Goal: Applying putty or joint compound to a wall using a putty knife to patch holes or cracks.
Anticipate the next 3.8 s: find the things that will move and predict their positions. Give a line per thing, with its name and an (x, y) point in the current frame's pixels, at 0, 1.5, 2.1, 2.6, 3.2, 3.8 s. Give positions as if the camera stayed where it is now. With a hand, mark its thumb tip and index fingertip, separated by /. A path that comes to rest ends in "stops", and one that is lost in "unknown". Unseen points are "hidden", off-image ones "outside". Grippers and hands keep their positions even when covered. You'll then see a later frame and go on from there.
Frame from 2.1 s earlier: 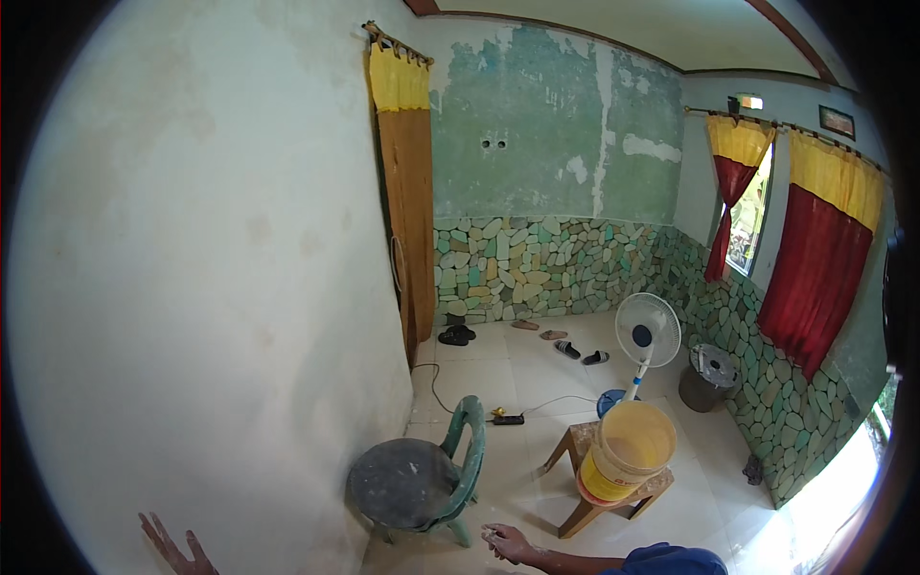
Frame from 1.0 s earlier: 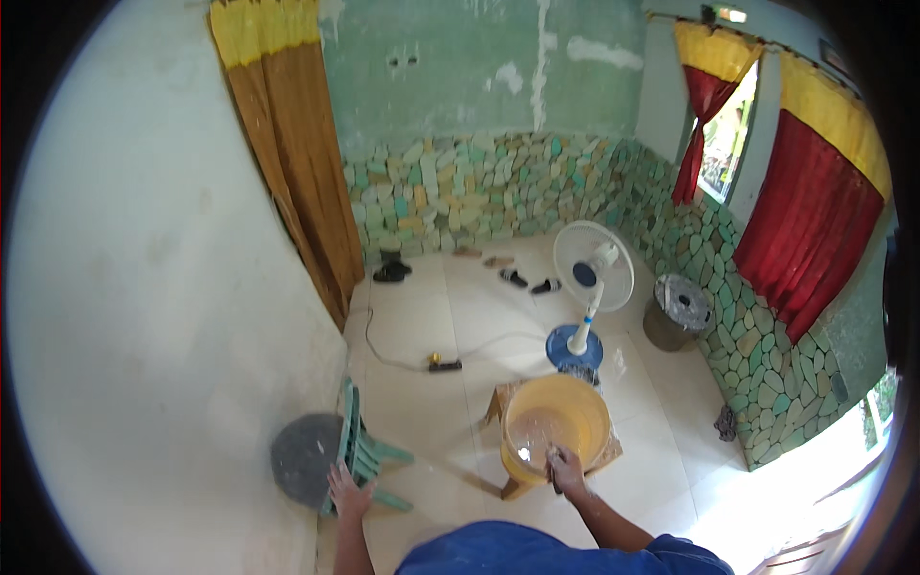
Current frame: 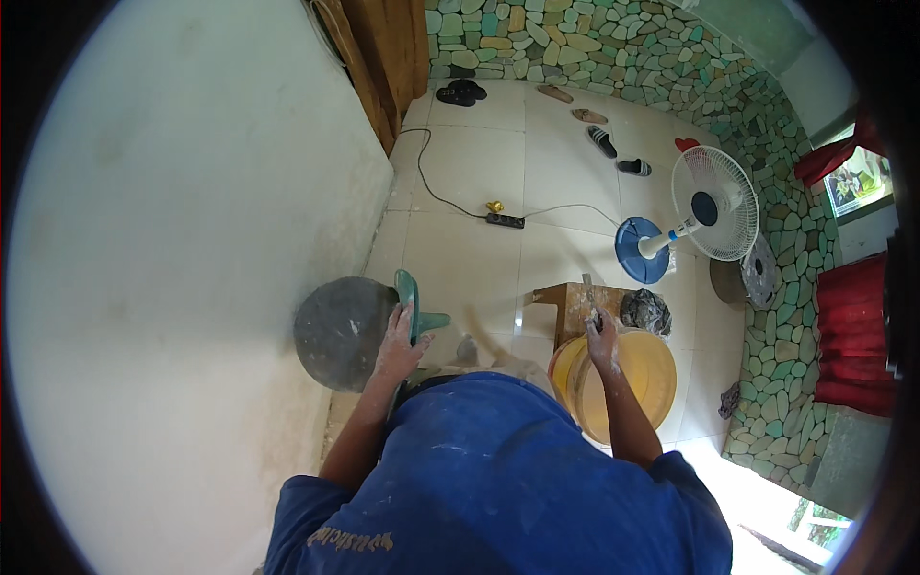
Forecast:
metal putty knife with dark handle: (594, 309) (628, 158) (647, 135) (709, 139) (709, 114) (714, 61)
left hand: (430, 339)/(408, 303) (499, 65)/(492, 55) (562, 6)/(563, 4) outside outside outside
right hand: (585, 320)/(597, 306) (619, 158)/(624, 164) (640, 131)/(643, 138) (703, 135)/(705, 141) (704, 109)/(705, 115) (708, 58)/(712, 61)

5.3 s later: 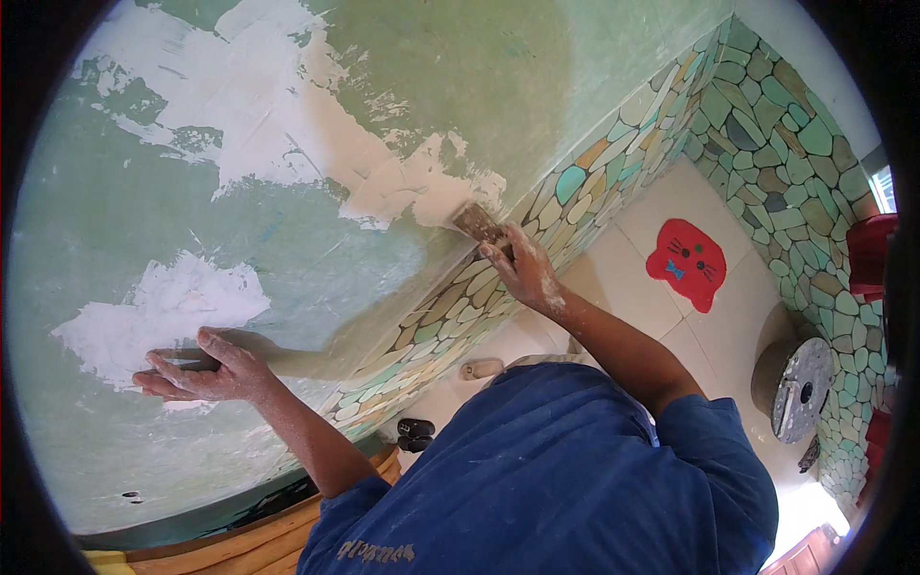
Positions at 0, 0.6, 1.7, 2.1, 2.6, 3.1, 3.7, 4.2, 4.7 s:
metal putty knife with dark handle: (493, 237) (506, 241) (471, 218) (479, 230) (449, 215) (435, 195) (439, 178) (401, 206) (429, 182)
left hand: (200, 326)/(148, 349) (203, 327)/(149, 349) (203, 324)/(150, 345) (203, 324)/(150, 346) (205, 322)/(155, 340) (208, 320)/(158, 338) (211, 322)/(163, 338) stops
right hand: (487, 249)/(498, 236) (498, 252)/(512, 242) (465, 236)/(482, 226) (474, 241)/(489, 229) (441, 233)/(463, 220) (425, 214)/(448, 202) (433, 203)/(458, 193) (399, 235)/(421, 212) (424, 205)/(446, 200)

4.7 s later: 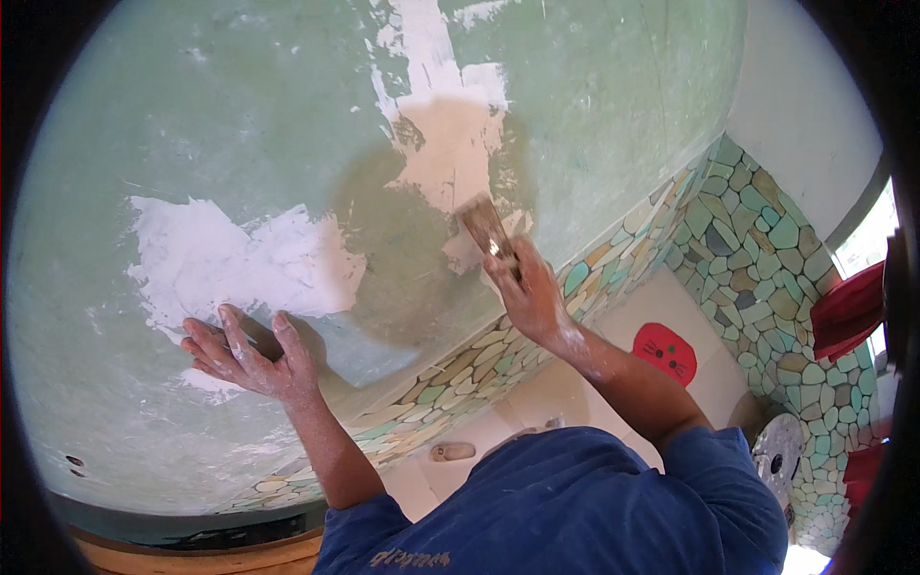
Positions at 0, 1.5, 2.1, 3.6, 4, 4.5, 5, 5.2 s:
metal putty knife with dark handle: (497, 246) (475, 87) (492, 68) outside outside outside outside outside
right hand: (492, 262)/(505, 263) (457, 106)/(485, 108) (493, 96)/(509, 18) outside outside outside outside outside

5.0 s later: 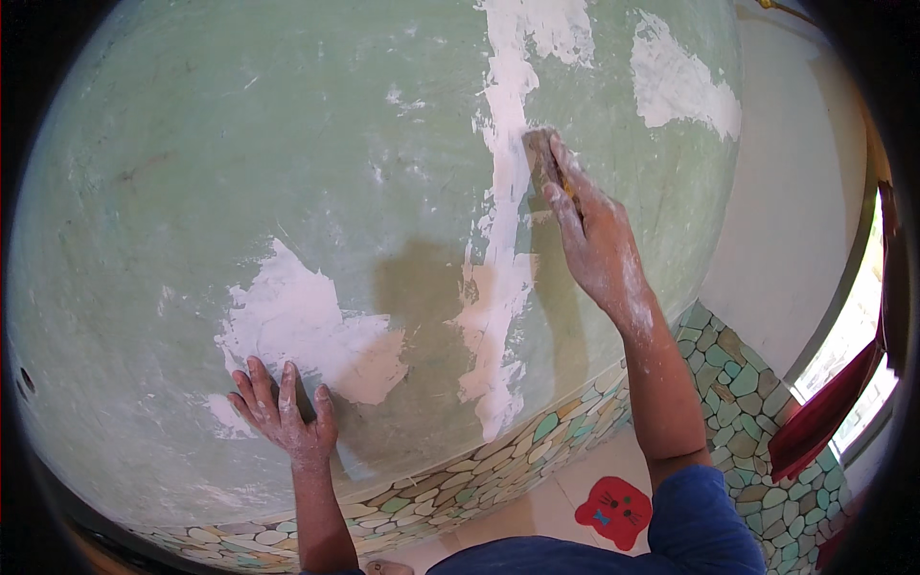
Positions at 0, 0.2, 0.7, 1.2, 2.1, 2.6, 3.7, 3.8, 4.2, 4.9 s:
metal putty knife with dark handle: (552, 171) (540, 160) (545, 166) (547, 169) (514, 34) outside outside outside outside outside
right hand: (553, 189)/(554, 146) (549, 183)/(552, 133) (548, 181)/(550, 134) (550, 178)/(550, 131) (517, 45)/(526, 10) outside outside outside outside outside

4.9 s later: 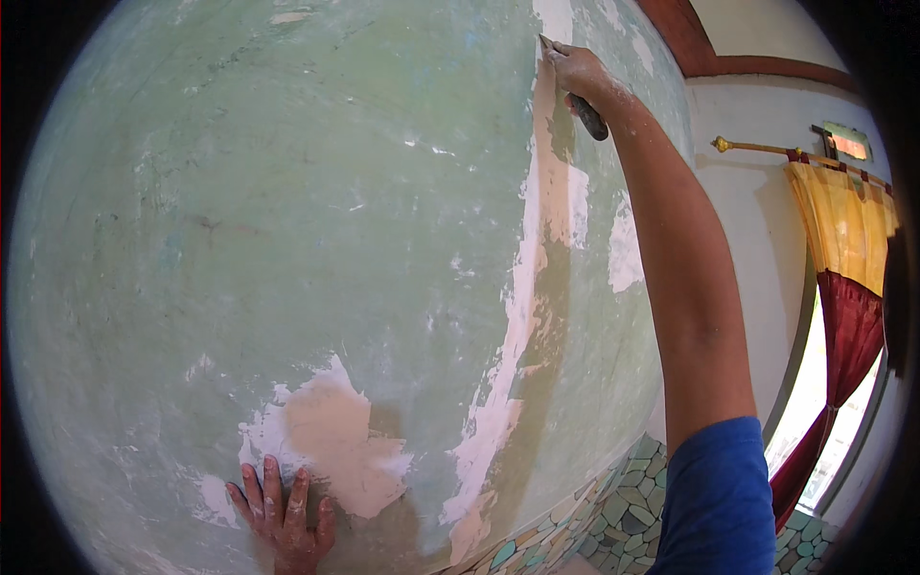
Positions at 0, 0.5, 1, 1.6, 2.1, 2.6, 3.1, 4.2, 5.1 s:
metal putty knife with dark handle: (561, 69) (566, 51) (579, 64) (575, 231) (567, 211) (559, 246) (567, 212) (584, 206) (589, 217)
right hand: (547, 49)/(543, 48) (546, 31)/(545, 30) (560, 43)/(560, 39) (572, 232)/(577, 207) (565, 210)/(572, 185) (563, 247)/(567, 221) (566, 215)/(570, 185) (580, 207)/(584, 189) (585, 216)/(586, 197)

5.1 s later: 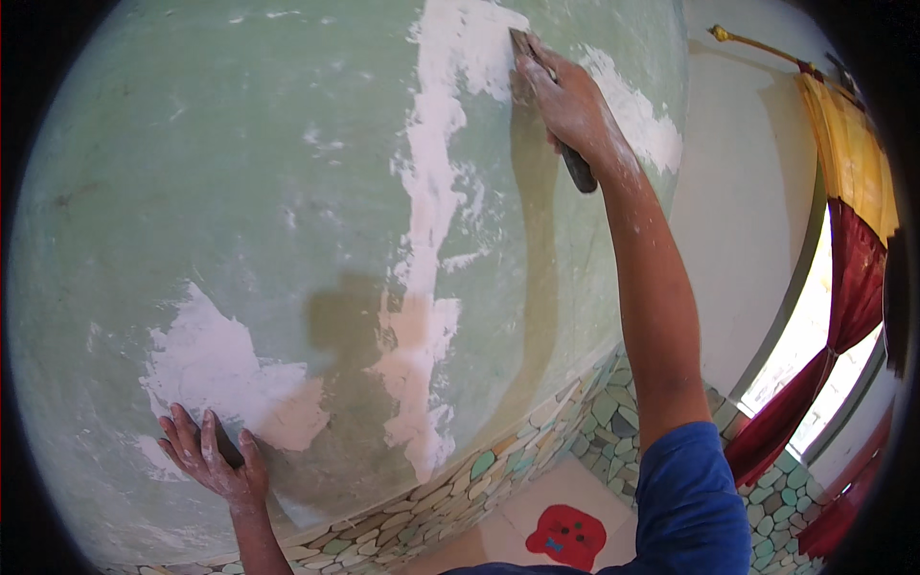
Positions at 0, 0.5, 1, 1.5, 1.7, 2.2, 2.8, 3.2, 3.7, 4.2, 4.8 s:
metal putty knife with dark handle: (536, 69) (530, 375) (476, 446) (407, 494) (393, 472) (386, 475) (387, 470) (385, 469) (386, 467) (390, 460) (403, 468)
left hand: (236, 430)/(206, 409) (347, 496)/(322, 473) (486, 471)/(488, 469) (417, 501)/(430, 506) (406, 477)/(414, 487) (396, 481)/(405, 489) (396, 475)/(408, 485) (396, 474)/(407, 485) (397, 477)/(408, 489) (403, 468)/(412, 481) (416, 474)/(422, 485)
right hand: (528, 65)/(533, 48) (513, 374)/(519, 361) (474, 441)/(473, 439) (546, 328)/(534, 334) (553, 324)/(540, 332) (554, 327)/(540, 336) stops

